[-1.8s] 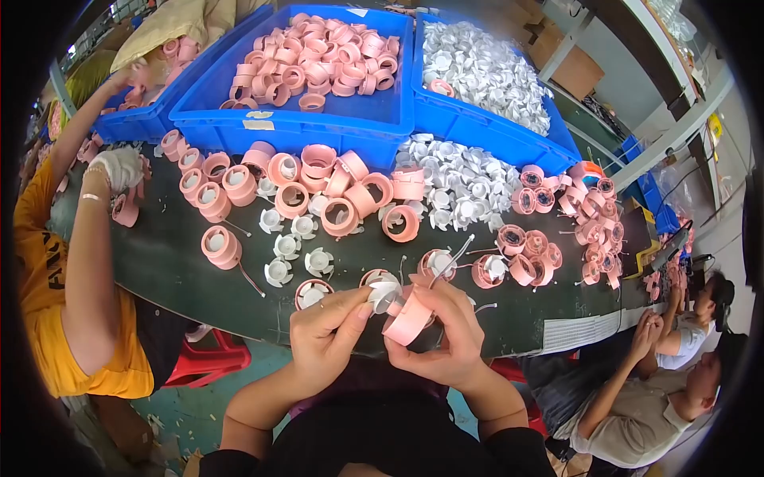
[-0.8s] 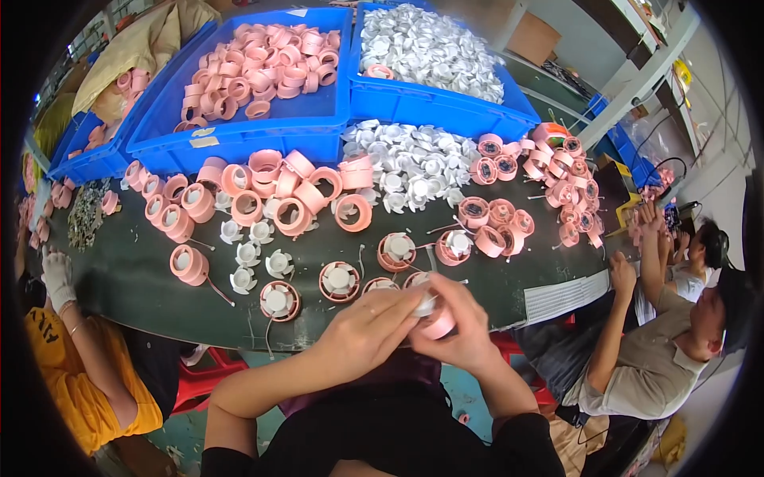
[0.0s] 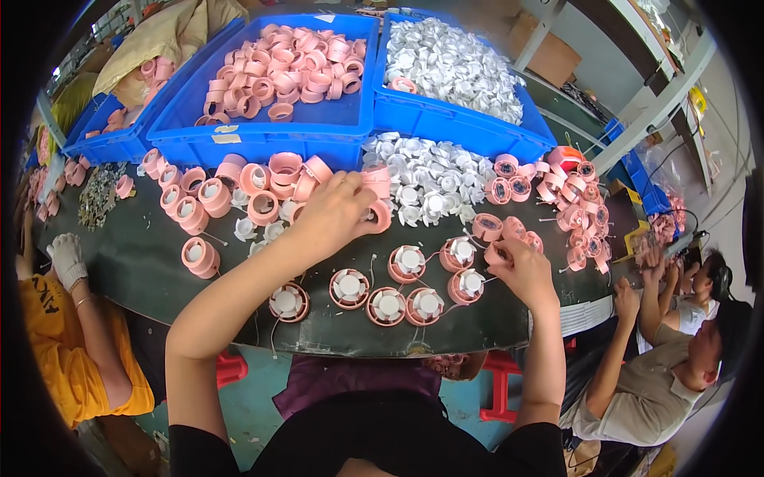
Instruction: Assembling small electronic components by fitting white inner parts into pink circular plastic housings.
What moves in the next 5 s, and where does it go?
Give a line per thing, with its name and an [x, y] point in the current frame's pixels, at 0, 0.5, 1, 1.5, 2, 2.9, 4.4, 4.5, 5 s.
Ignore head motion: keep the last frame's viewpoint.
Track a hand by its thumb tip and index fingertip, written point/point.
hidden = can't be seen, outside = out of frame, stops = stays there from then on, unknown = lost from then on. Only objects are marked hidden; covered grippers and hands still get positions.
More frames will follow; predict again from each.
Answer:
pink wired motor housing: [498, 254] [495, 240] [385, 294] [327, 327] [324, 329] [391, 284] [421, 241] stops
white plastic fan blade: hidden hidden [359, 282] [301, 313] [307, 318] [372, 279] [424, 235] stops
pink wired motor housing: hidden hidden [480, 228] [480, 228] [480, 228] [480, 228] [463, 211] [358, 255] [357, 243]
left hand: [368, 229]/[373, 202] [409, 219]/[412, 213] [340, 263]/[360, 264] [298, 309]/[312, 294] [306, 309]/[340, 266] [352, 293]/[319, 217] [313, 291]/[306, 260] [290, 281]/[286, 255] [302, 278]/[296, 260]
right hand: [491, 271]/[501, 250] [481, 256]/[501, 221] [361, 325]/[393, 269] [319, 355]/[328, 307] [324, 352]/[327, 311] [377, 301]/[394, 236] [468, 226]/[464, 211] [375, 268]/[372, 248] [357, 275]/[351, 216]

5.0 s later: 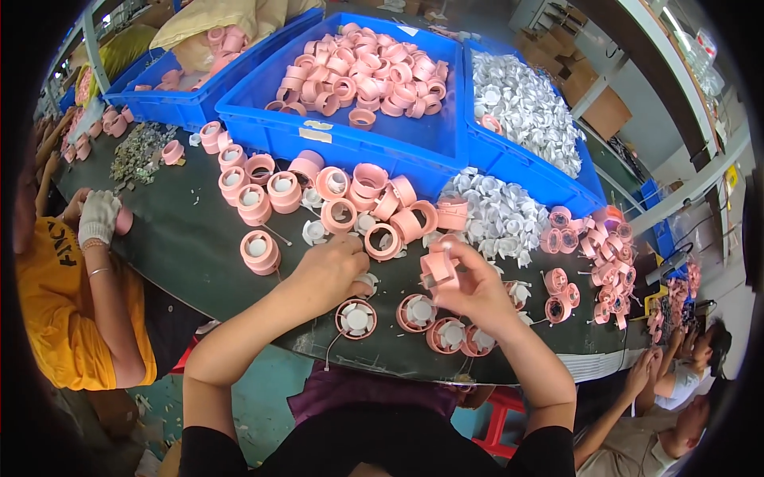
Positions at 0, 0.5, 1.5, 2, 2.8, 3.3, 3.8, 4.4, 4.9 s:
pink wired motor housing: [439, 271] [412, 295] [363, 280] [369, 286] [392, 279] [403, 276] stops
white plastic fan blade: [364, 284] [360, 278] [348, 264] [345, 271] [387, 272] [408, 272] stops
pink wired motor housing: hidden hidden hidden hidden hidden [550, 290] [545, 281] [544, 287] [562, 279]
white plastic fan blade: hidden hidden hidden hidden hidden hidden [324, 280] [305, 272] [303, 274]
left hand: [364, 290]/[361, 272] [359, 281]/[347, 259] [340, 285]/[342, 260] [336, 293]/[335, 257] [414, 274]/[425, 243] [374, 274]/[399, 250] [323, 297]/[314, 265] [306, 280]/[302, 260] [312, 290]/[300, 268]
right hand: [433, 301]/[435, 243] [404, 319]/[413, 273] [360, 303]/[359, 270] [362, 309]/[358, 284] [507, 276]/[526, 238] [549, 302]/[568, 279] [556, 278]/[555, 263] [539, 276]/[544, 274] [551, 287]/[565, 262]

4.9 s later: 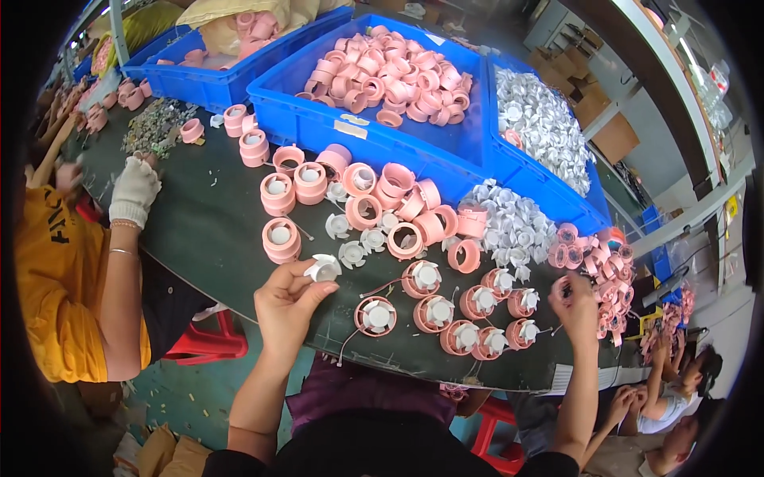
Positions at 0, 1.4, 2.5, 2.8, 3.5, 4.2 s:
pink wired motor housing: [566, 291] [394, 324] [336, 282] [308, 272] [241, 284] [264, 313]
white plastic fan blade: [323, 268] [382, 308] [337, 277] [304, 267] [239, 261] [275, 309]
pink plastic ring cover: [406, 241] [406, 241] [367, 242] [346, 237] [291, 245] [299, 311]
left hand: [329, 285]/[318, 263] [371, 332]/[369, 297] [339, 311]/[331, 266] [326, 304]/[302, 242] [237, 297]/[246, 256] [241, 286]/[288, 268]
right hand: [555, 298]/[570, 274] [378, 339]/[402, 304] [374, 230]/[361, 228] [352, 231]/[344, 214] [309, 245]/[288, 214] [315, 335]/[297, 278]

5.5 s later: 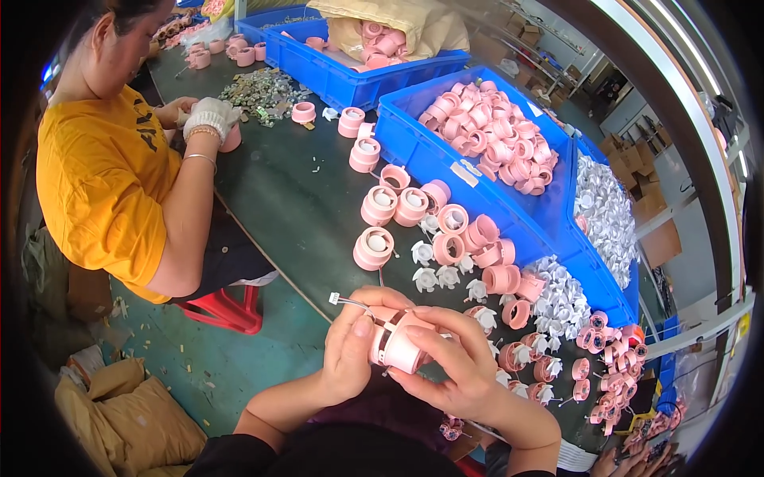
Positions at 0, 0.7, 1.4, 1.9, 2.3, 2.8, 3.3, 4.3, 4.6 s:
pink wired motor housing: [380, 333] [380, 347] [387, 330] [316, 227] [338, 220] stops
white plastic fan blade: hidden hidden hidden [316, 220] [339, 210] stops
pink wired housing with white fan: [435, 343] [435, 343] [435, 343] [435, 343] [435, 343] [429, 336] [447, 338] [403, 383] [419, 363]
pink plastic ring cover: [406, 342] [405, 357] [403, 336] [317, 222] [339, 213] stops
pink plastic ring cover: [497, 279] [497, 279] [497, 279] [497, 279] [500, 274] [480, 287] [487, 335] [494, 399] [474, 379]
left hand: [362, 317]/[398, 300] [359, 341]/[401, 317] [416, 376]/[403, 269] [310, 212]/[303, 207] [409, 351]/[404, 291] [417, 358]/[430, 315] [442, 358]/[446, 303] [381, 368]/[414, 332] [404, 351]/[419, 322]
right hand: [395, 367]/[407, 330] [388, 390]/[409, 345] [398, 361]/[419, 321] [507, 300]/[509, 293] [498, 276]/[503, 265] [463, 296]/[477, 272] [475, 349]/[492, 302] [491, 414]/[508, 376] [450, 394]/[498, 344]

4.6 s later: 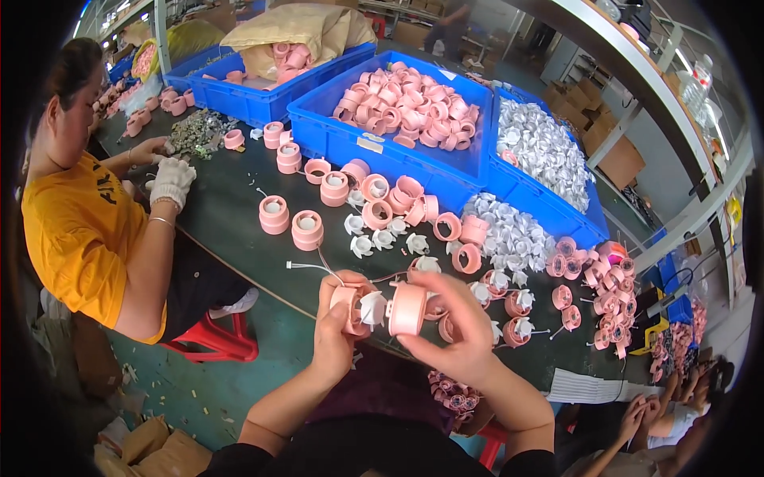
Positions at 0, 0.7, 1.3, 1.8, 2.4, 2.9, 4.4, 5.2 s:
pink wired motor housing: [426, 274] [426, 274] [426, 274] [426, 274] [426, 274] [426, 274] [366, 283] [365, 298]
pink wired housing with white fan: [358, 309] [336, 293] [339, 302] [339, 312] [286, 258] [286, 235] stops
pink plastic ring cover: [407, 309] [367, 293] [364, 308] [358, 318] [289, 259] [284, 232] stops
pink plastic ring cover: hidden [430, 204] [430, 204] [430, 204] [430, 204] [432, 204] [395, 282] [393, 290]
left hand: [341, 301]/[355, 276] [330, 295]/[347, 274] [339, 317]/[348, 287] [388, 355]/[360, 279] [279, 250]/[275, 244] [412, 305]/[407, 258] [375, 308]/[373, 267] [365, 324]/[370, 289]
right hand: [400, 336]/[423, 272] [372, 329]/[372, 287] [368, 335]/[366, 309] [366, 346]/[366, 312] [434, 233]/[441, 219] [430, 215]/[443, 212] [382, 318]/[397, 270] [379, 332]/[397, 282]

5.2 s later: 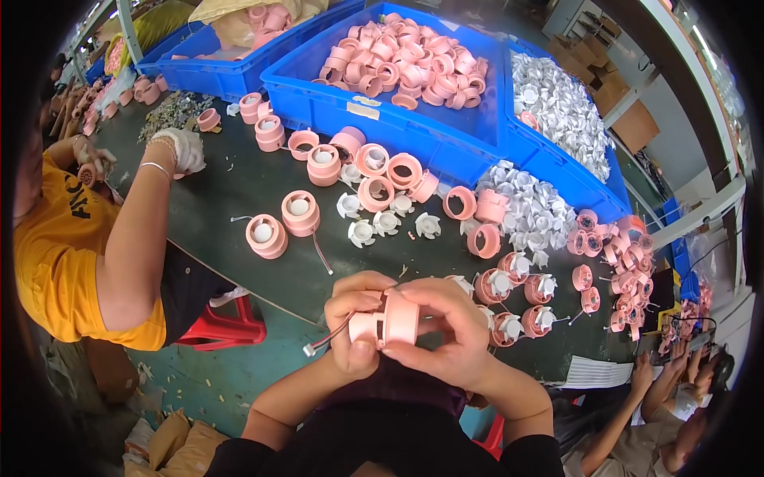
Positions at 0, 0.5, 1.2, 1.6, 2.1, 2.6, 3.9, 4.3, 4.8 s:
pink wired motor housing: [365, 328] [365, 346] [360, 351] [365, 343] [329, 297] [229, 207] [238, 202] stops
pink wired housing with white fan: [457, 287] [457, 287] [457, 287] [457, 287] [457, 287] [457, 287] [400, 310] [397, 346] [379, 320]
pink plastic ring cover: [400, 320] [399, 341] [394, 345] [396, 343] [353, 299] [226, 198] [234, 193] stops
pink plastic ring cover: [460, 203] [460, 203] [460, 203] [460, 203] [460, 203] [437, 187] [432, 304] [418, 308] [405, 323]
left hand: [368, 346]/[371, 300] [373, 377]/[364, 328] [360, 382]/[366, 322] [361, 364]/[377, 313] [376, 318]/[319, 267] [225, 203]/[214, 193] [413, 354]/[394, 285] [383, 307]/[412, 294] [367, 307]/[392, 291]
right hand: [386, 348]/[404, 293] [383, 368]/[401, 313] [379, 369]/[398, 314] [375, 361]/[394, 309] [375, 304]/[368, 269] [428, 205]/[438, 172] [425, 326]/[434, 274] [407, 334]/[417, 282] [391, 346]/[409, 297]

